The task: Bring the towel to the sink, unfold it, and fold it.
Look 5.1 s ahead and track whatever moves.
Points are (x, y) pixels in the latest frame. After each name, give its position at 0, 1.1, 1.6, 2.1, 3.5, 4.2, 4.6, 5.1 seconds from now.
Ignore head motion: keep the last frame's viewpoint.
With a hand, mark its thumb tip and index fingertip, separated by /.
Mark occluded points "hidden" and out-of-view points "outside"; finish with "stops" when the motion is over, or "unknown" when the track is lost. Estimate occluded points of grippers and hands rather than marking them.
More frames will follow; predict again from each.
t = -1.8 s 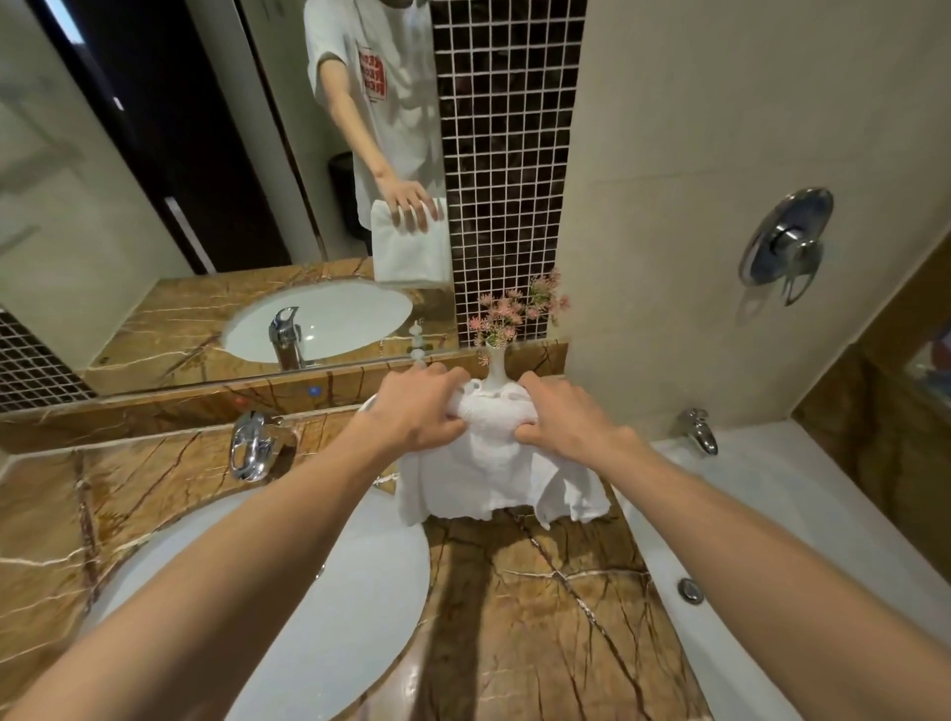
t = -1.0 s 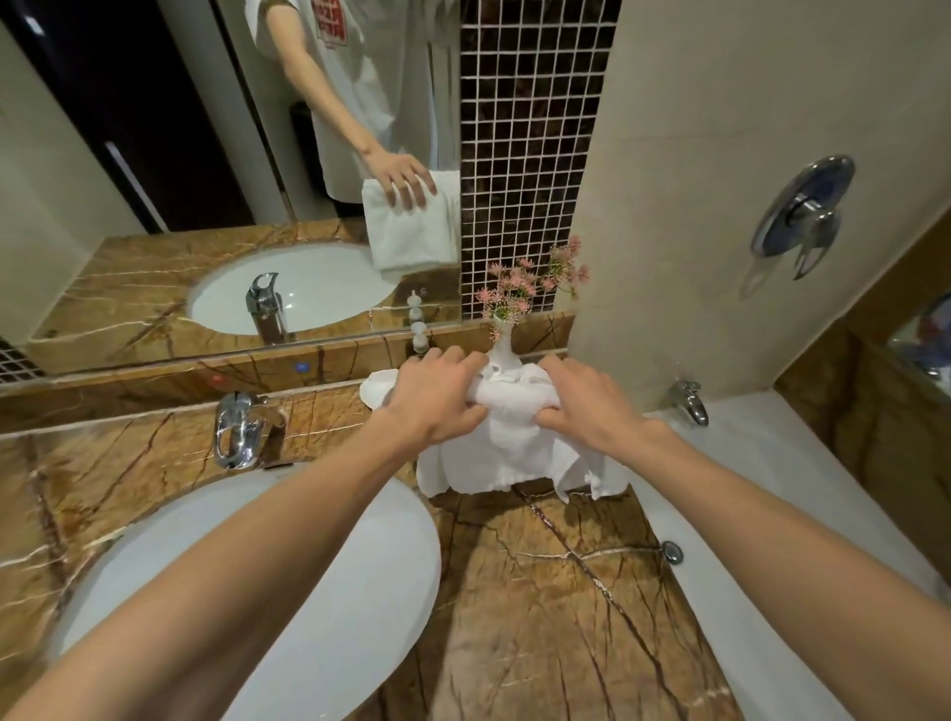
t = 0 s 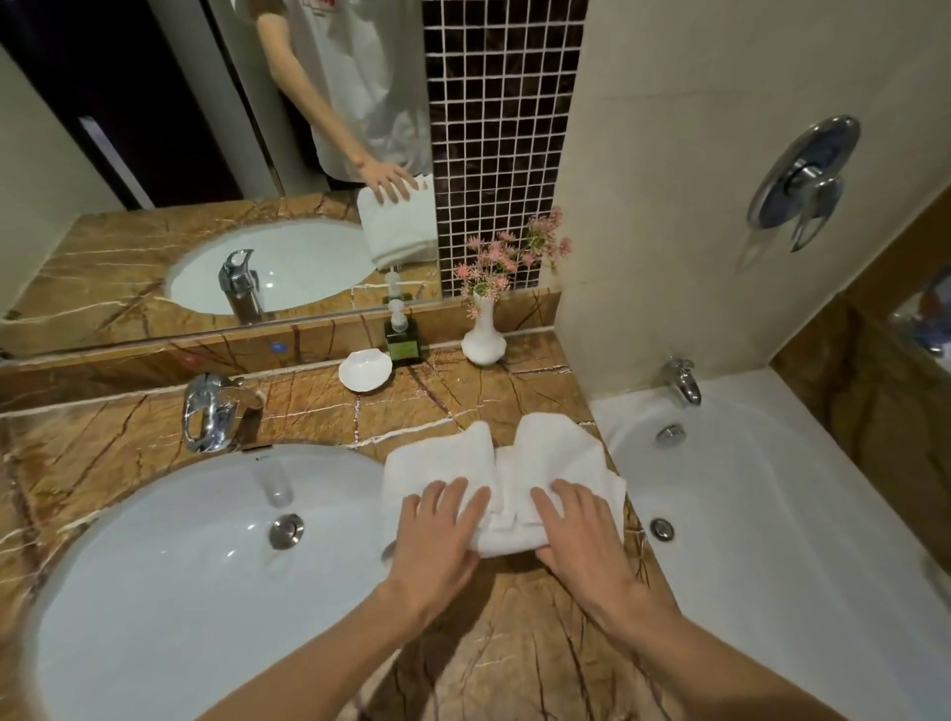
white hand towel: (438, 467) (443, 508) (443, 534) (430, 535) (115, 633) outside outside outside
white hand towel: (565, 461) (573, 492) stops
white hand towel: (510, 523) (491, 541) stops
left hand: (470, 570)/(481, 500) (470, 529)/(452, 477) (430, 508)/(407, 464) (391, 509)/(391, 489) outside/(1, 679) outside outside outside
right hand: (545, 587)/(540, 506) (515, 576)/(519, 531) (463, 490)/(476, 442) (440, 506)/(424, 460) (126, 577)/(178, 548) outside/(109, 676) outside/(188, 705) (269, 672)/(252, 678)

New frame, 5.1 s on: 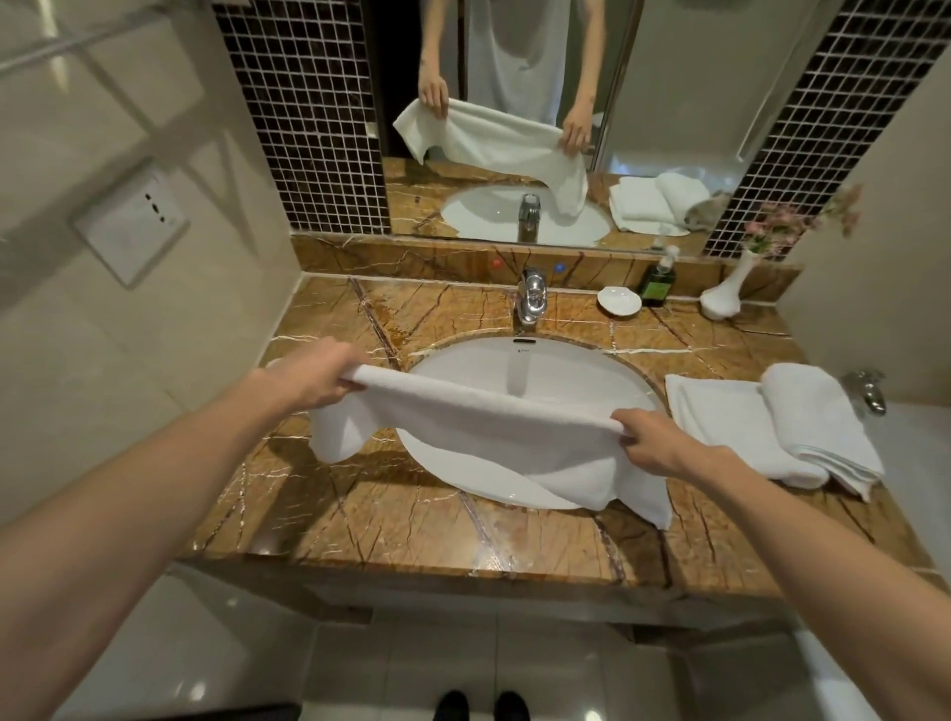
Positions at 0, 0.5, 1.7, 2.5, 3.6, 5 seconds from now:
white hand towel: (493, 433) (480, 440) (483, 509) (491, 521) (493, 524) (497, 503)
left hand: (360, 386)/(358, 382) (328, 397)/(342, 400) (379, 505)/(377, 460) (398, 506)/(379, 455) (409, 468)/(380, 437) (415, 456)/(389, 418)
right hand: (634, 445)/(623, 445) (638, 443)/(625, 446) (672, 525)/(645, 496) (614, 528)/(621, 518) (591, 500)/(611, 468) (593, 490)/(618, 456)

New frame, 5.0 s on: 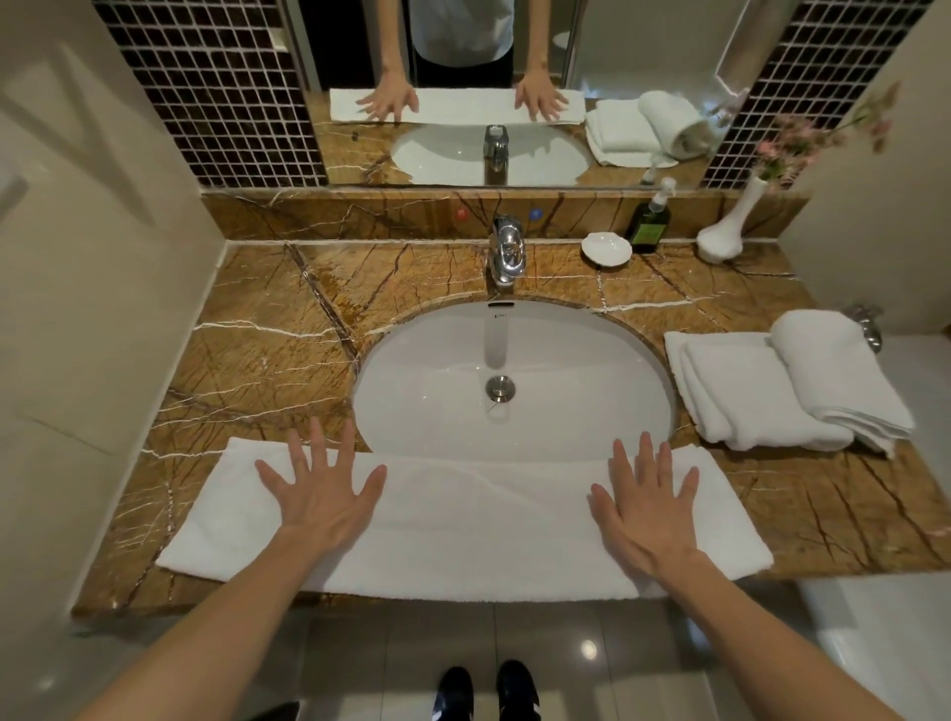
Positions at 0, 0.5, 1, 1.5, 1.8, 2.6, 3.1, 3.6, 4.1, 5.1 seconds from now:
white hand towel: (840, 376) (840, 376) (840, 376) (843, 361) (863, 361) (831, 297) (696, 332) (511, 414) (432, 412) (455, 408)
left hand: (382, 462)/(346, 418) (558, 413)/(554, 384) (781, 411)/(775, 371) (832, 417)/(831, 373) (872, 395)/(849, 339) (837, 250)/(838, 228) (678, 242)/(677, 260) (514, 341)/(504, 342) (439, 353)/(449, 339) (382, 351)/(370, 356)
right hand: (596, 481)/(621, 437) (689, 453)/(707, 410) (862, 437)/(863, 384) (876, 414)/(853, 370) (911, 358)/(890, 334) outside/(914, 204) (770, 284)/(738, 262) (579, 377)/(560, 354) (496, 483)/(494, 389) (559, 366)/(556, 382)

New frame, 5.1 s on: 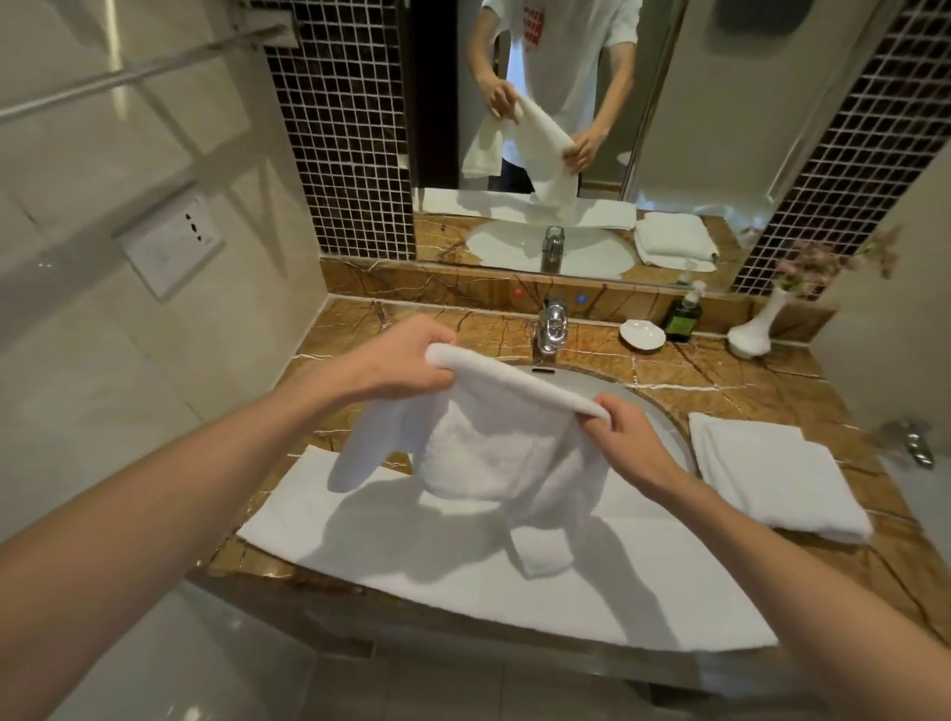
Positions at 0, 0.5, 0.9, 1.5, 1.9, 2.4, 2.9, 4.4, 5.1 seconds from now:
white hand towel: (495, 434) (523, 448) (527, 469) (526, 467) (515, 539) (510, 539) (506, 539) (499, 548) (502, 549)
left hand: (451, 377)/(443, 377) (448, 381)/(442, 388) (409, 448)/(400, 416) (368, 433)/(385, 419) (327, 516)/(348, 491) (332, 489)/(372, 452) (312, 500)/(353, 459) (338, 481)/(320, 463) (331, 468)/(321, 471)
right hand: (581, 414)/(577, 426) (623, 498)/(627, 491) (677, 468)/(656, 453) (723, 518)/(693, 495) (707, 645)/(678, 601) (647, 580)/(659, 580) (650, 587)/(662, 585) (583, 569)/(604, 577) (587, 578)/(607, 576)

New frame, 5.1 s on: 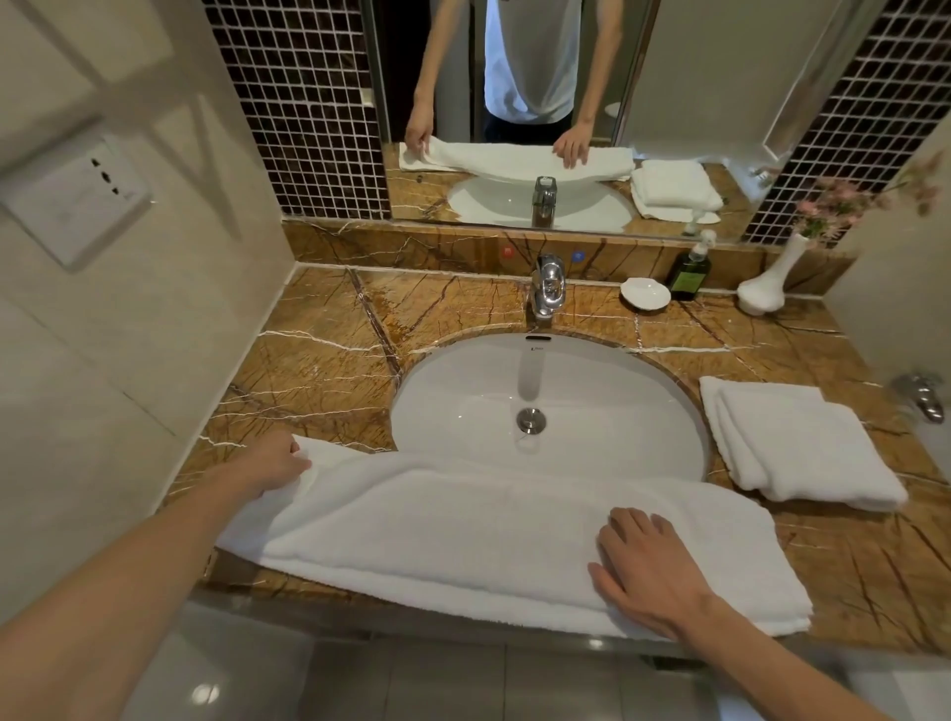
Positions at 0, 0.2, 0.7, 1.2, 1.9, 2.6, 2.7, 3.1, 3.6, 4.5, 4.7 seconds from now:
left hand: (305, 458)/(293, 463) (277, 427)/(273, 431) (374, 540)/(388, 495) (301, 586)/(397, 518) (366, 579)/(391, 532) (250, 543)/(323, 485) (257, 545)/(322, 487) (255, 541)/(320, 479) (229, 541)/(305, 483) (435, 528)/(436, 480) (435, 527)/(435, 481)
right hand: (599, 566)/(620, 562) (601, 575)/(623, 570) (597, 593)/(610, 573) (630, 622)/(612, 610) (623, 637)/(598, 617) (689, 677)/(641, 630) (679, 679)/(635, 631) (725, 681)/(685, 623) (719, 717)/(678, 656) (633, 587)/(639, 542) (634, 581)/(636, 533)

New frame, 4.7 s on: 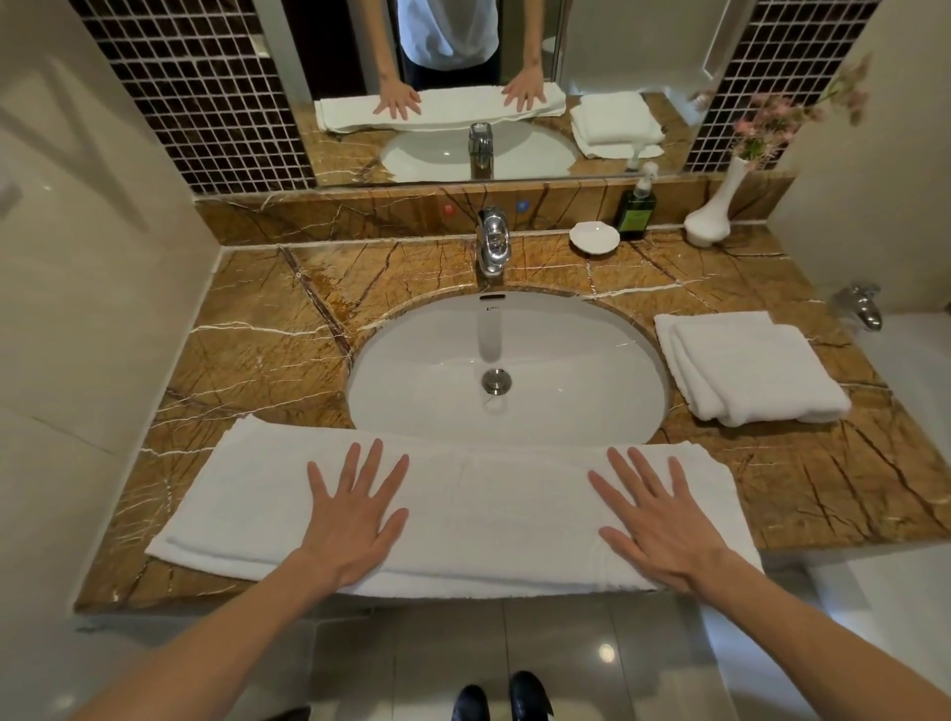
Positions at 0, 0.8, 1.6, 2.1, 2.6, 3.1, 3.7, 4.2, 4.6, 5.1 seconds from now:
white hand towel: (747, 369) (747, 369) (770, 375) (775, 368) (791, 353) (782, 328) (682, 331) (526, 398) (482, 420) (473, 442)
left hand: (404, 504)/(399, 458) (669, 423)/(661, 378) (755, 377)/(755, 334) (765, 387)/(743, 360) (796, 352)/(789, 356) (753, 317)/(781, 294) (591, 248)/(580, 268) (413, 365)/(371, 363) (327, 414)/(330, 392) (308, 424)/(311, 418)
right hand: (605, 524)/(605, 478) (762, 406)/(758, 371) (741, 338)/(710, 301) (815, 333)/(796, 336) (798, 373)/(797, 369) (859, 308)/(832, 308) (773, 271)/(799, 287) (626, 352)/(652, 343) (619, 394)/(622, 382) (646, 407)/(631, 405)

